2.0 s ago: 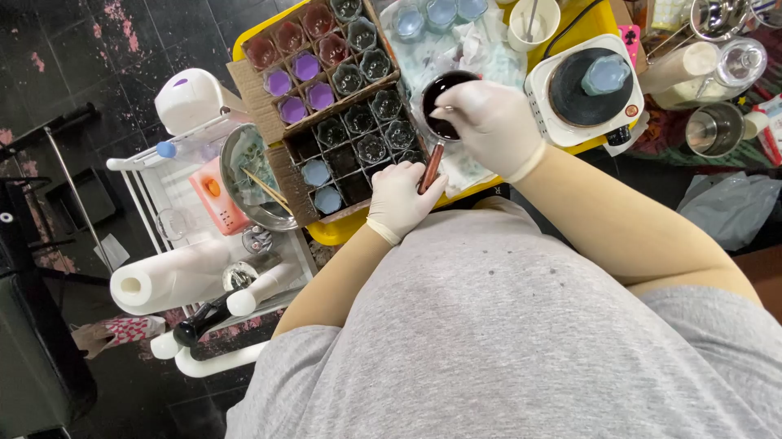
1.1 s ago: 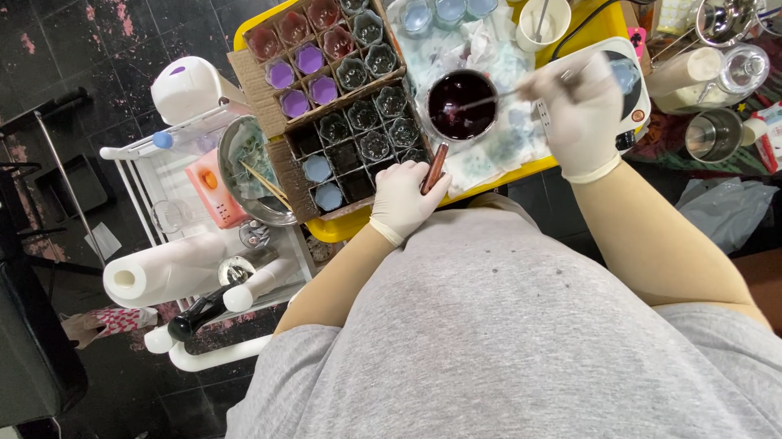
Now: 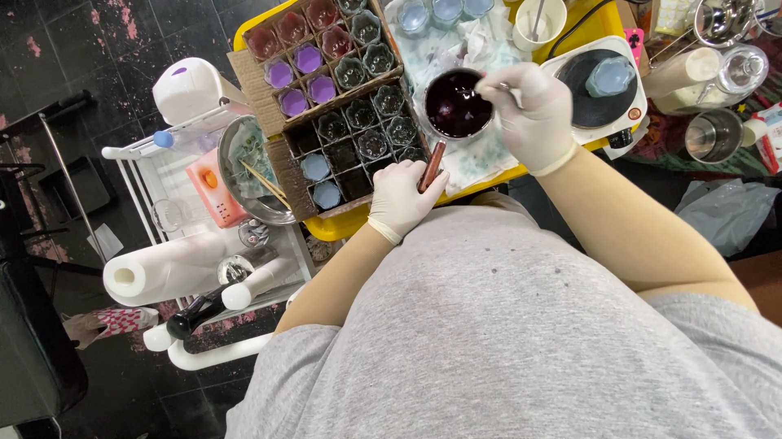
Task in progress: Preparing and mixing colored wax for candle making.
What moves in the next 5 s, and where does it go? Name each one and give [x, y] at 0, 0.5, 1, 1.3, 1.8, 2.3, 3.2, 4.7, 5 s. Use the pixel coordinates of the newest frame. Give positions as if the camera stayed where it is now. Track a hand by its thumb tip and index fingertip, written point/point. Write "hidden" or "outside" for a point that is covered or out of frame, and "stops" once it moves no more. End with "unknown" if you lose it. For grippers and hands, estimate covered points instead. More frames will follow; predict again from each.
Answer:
long thin metal stirring spoon: [486, 90] [498, 90] [508, 90] [522, 99] [514, 99] [513, 99] [509, 98] [516, 100] [519, 101]
left hand: [446, 176]/[426, 186] [444, 174]/[424, 185] [424, 113]/[416, 83] [425, 112]/[427, 87] [424, 134]/[422, 97] [417, 144]/[422, 112] [414, 151]/[409, 106] [428, 125]/[433, 88] [424, 142]/[425, 96]
right hand: [482, 87]/[491, 81] [382, 121]/[385, 110] [533, 80]/[539, 77] [549, 88]/[556, 89] [539, 90]/[547, 90] [536, 91]/[544, 90] [532, 90]/[539, 88] [542, 91]/[550, 91] [545, 90]/[550, 91]

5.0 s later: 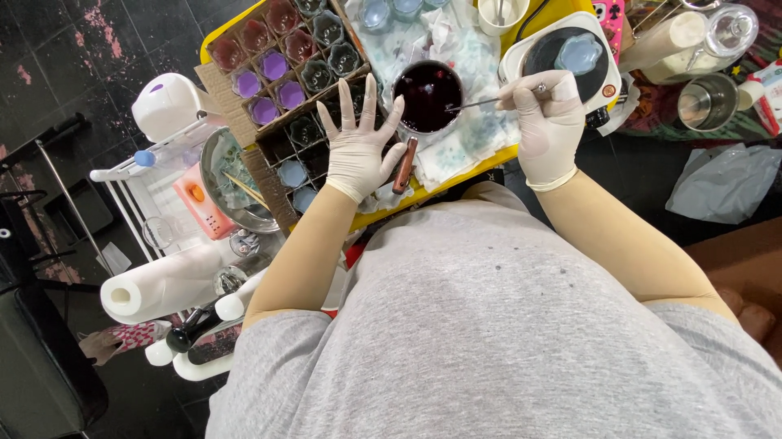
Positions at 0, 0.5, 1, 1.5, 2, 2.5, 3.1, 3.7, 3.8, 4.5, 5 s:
long thin metal stirring spoon: [494, 100] [487, 93] [474, 86] [500, 89] [484, 86] [464, 62] [461, 73] [464, 68] [463, 69] [473, 68] [501, 69]
left hand: [405, 146]/[402, 100] [382, 139]/[380, 101] [418, 171]/[402, 175] [425, 173]/[410, 177] [445, 97]/[445, 83] [453, 80]/[447, 77] [444, 101]/[442, 100] [442, 106]/[440, 105] [440, 105]/[440, 107] [434, 116]/[434, 118] [414, 119]/[400, 92]
right hand: [519, 87]/[524, 87] [517, 91]/[524, 91] [480, 95]/[493, 92] [548, 75]/[549, 76] [501, 72]/[509, 67] [463, 54]/[477, 54] [466, 53]/[478, 52] [470, 43]/[488, 40] [473, 39]/[496, 42] [490, 38]/[503, 38] [533, 39]/[546, 44]

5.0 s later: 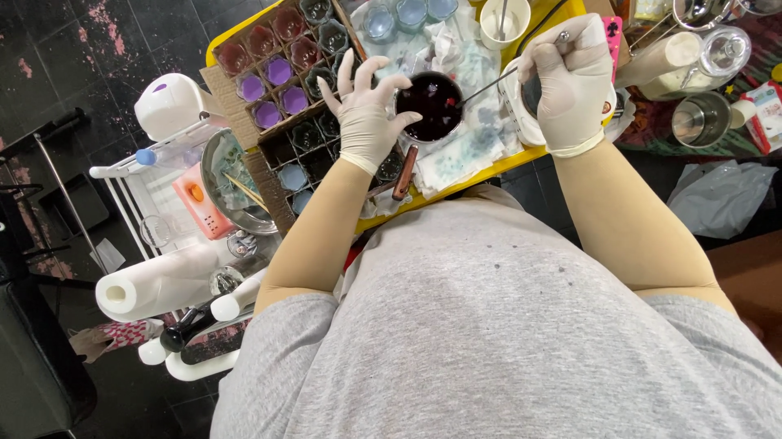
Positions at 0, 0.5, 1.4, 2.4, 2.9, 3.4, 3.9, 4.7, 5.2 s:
long thin metal stirring spoon: [507, 73] [509, 74] [514, 71] hidden hidden hidden hidden [516, 114] [531, 117]
left hand: [419, 121]/[406, 94] [404, 132]/[379, 72] [388, 137]/[395, 121] [368, 166]/[381, 158] [358, 167]/[370, 157] [350, 163]/[360, 151] [358, 160]/[366, 145] [363, 158]/[372, 144] [379, 156]/[386, 142]
right hand: [539, 45]/[552, 50] [541, 45]/[554, 50] [547, 39]/[557, 48] [338, 95]/[336, 77] [342, 145]/[340, 130] [423, 127]/[413, 122] [420, 159]/[409, 162] [588, 108]/[568, 112] [573, 111]/[576, 111]

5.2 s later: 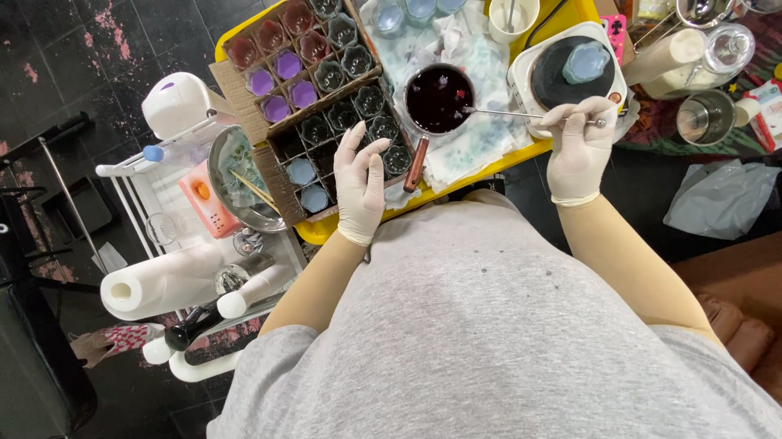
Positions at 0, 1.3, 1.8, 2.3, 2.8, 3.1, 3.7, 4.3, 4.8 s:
long thin metal stirring spoon: [533, 116] [534, 100] [537, 104] [687, 76] [622, 68] [585, 67] [568, 76] [545, 81] [532, 83]
left hand: [379, 157]/[386, 144] [374, 156]/[382, 142] [372, 156]/[380, 142] [387, 152]/[383, 135] [513, 143]/[501, 106] [540, 131]/[516, 80] [538, 128]/[520, 88] [525, 126]/[515, 80] [522, 125]/[518, 81]
right hand: [575, 110]/[578, 110] [582, 77]/[586, 78] [582, 83]/[589, 78] outside/[768, 65] [691, 17]/[680, 33] [601, 45]/[599, 44] [550, 80]/[555, 74] [526, 85]/[530, 79] [516, 91]/[520, 84]

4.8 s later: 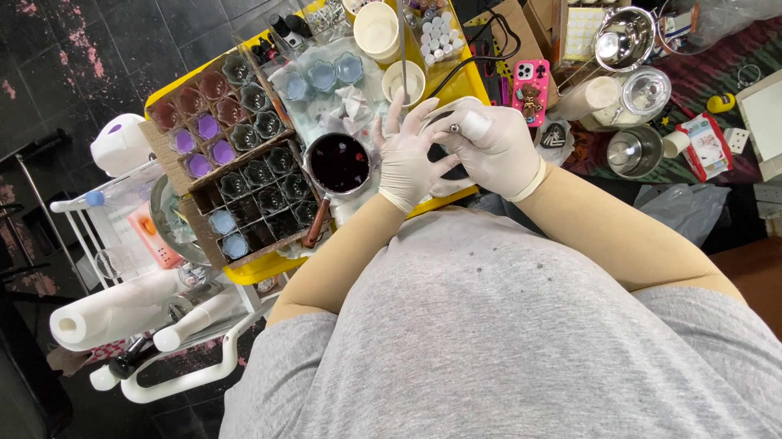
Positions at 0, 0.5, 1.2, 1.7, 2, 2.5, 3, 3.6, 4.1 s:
long thin metal stirring spoon: [452, 130] [442, 143] [480, 119] [461, 144] [459, 148] [513, 106] [581, 68] [436, 136] [446, 158]
left hand: [460, 161]/[453, 121] [460, 160]/[456, 128] [464, 162]/[452, 126] [464, 158]/[453, 123] [464, 157]/[456, 125] [470, 167]/[450, 112] [400, 182]/[375, 157] [386, 170]/[378, 156] [368, 204]/[351, 203]
right hand: [440, 137]/[440, 131] [438, 152]/[427, 142] [473, 116]/[473, 117] [453, 151]/[454, 146] [459, 156]/[453, 155] [531, 80]/[525, 94] [595, 51]/[590, 43] [460, 113]/[452, 102] [480, 154]/[481, 144]

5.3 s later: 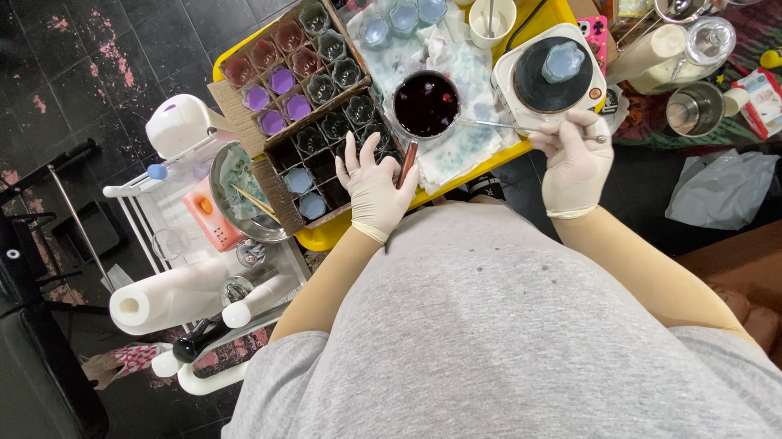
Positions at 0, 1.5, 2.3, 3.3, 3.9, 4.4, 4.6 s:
small saucepan with wooden handle: [425, 105] [450, 120] [464, 125] [434, 92] [417, 94] [403, 93] [389, 89]
long thin metal stirring spoon: [532, 129] [555, 100] [497, 120] [527, 93] [432, 46] [440, 37] [442, 35]
crumpled white tissue: [436, 49] [436, 49] [436, 49] [436, 49] [436, 49] [416, 35] [413, 36]
left hand: [418, 170]/[400, 182] [420, 173]/[401, 182] [418, 178]/[405, 185] [402, 164]/[389, 172] [402, 168]/[388, 177] [396, 167]/[382, 177] [387, 170]/[371, 179]
right hand: [565, 123]/[568, 115] [596, 88]/[595, 78] [511, 126]/[494, 122] [528, 89]/[518, 88] [437, 38]/[437, 23] [424, 50]/[437, 50] [421, 44]/[435, 41]

